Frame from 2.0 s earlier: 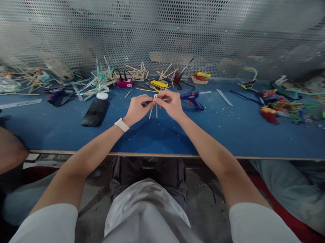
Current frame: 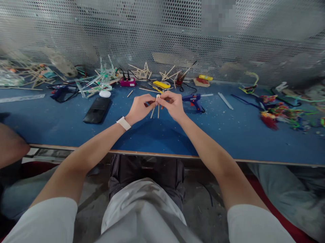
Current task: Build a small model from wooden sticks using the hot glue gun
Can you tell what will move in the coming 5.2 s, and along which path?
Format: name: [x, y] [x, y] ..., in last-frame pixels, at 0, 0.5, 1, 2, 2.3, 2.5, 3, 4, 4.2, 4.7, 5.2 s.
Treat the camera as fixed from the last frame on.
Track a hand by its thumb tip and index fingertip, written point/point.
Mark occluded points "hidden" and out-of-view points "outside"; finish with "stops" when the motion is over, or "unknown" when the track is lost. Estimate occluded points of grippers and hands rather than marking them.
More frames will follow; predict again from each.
right hand: [155, 100]/[158, 101] [155, 101]/[157, 100] [155, 101]/[157, 100] [155, 100]/[157, 100] [155, 100]/[157, 100] [155, 100]/[157, 101] [155, 100]/[157, 100] [155, 100]/[157, 100] [154, 100]/[157, 100] [159, 96]/[157, 94] [163, 95]/[156, 94]

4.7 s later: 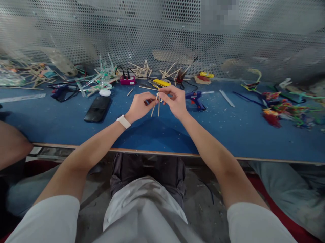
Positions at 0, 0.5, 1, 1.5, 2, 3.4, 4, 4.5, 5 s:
right hand: [159, 94]/[157, 92] [163, 93]/[156, 92] [161, 95]/[156, 93] [160, 96]/[156, 94] [161, 96]/[156, 94] [167, 89]/[157, 93] [168, 86]/[159, 88] [157, 96]/[157, 93] [157, 95]/[157, 95]

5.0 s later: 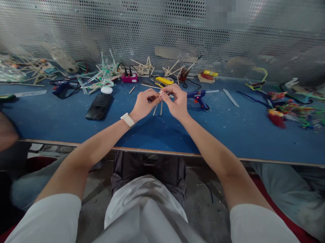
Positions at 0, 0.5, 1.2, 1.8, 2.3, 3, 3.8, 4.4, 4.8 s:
left hand: [165, 97]/[161, 100] [165, 97]/[161, 101] [165, 97]/[160, 100] [162, 91]/[160, 90] [162, 92]/[160, 92] [161, 93]/[160, 94] [161, 93]/[159, 93] [163, 94]/[161, 97] [164, 95]/[162, 97]

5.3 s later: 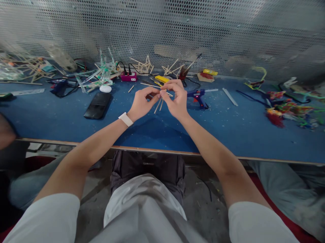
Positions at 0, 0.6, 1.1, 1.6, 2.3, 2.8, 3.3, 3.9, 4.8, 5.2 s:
blue hot glue gun: [198, 95] [198, 95] [198, 95] [198, 95] [196, 94] [182, 93] [179, 95] [181, 91] [177, 93] [175, 92]
left hand: [162, 94]/[161, 95] [164, 100]/[162, 102] [164, 100]/[162, 103] [161, 97]/[161, 100] [160, 95]/[159, 99] [160, 93]/[159, 97] [157, 87]/[157, 97] [158, 88]/[155, 100] [156, 92]/[150, 103] unknown
right hand: [160, 93]/[160, 91] [159, 92]/[159, 94] [158, 94]/[157, 94] [201, 71]/[207, 61] [187, 100]/[192, 100] [174, 96]/[176, 99] [172, 101]/[175, 101] [175, 95]/[175, 98] [172, 97]/[171, 100] [171, 97]/[171, 100]

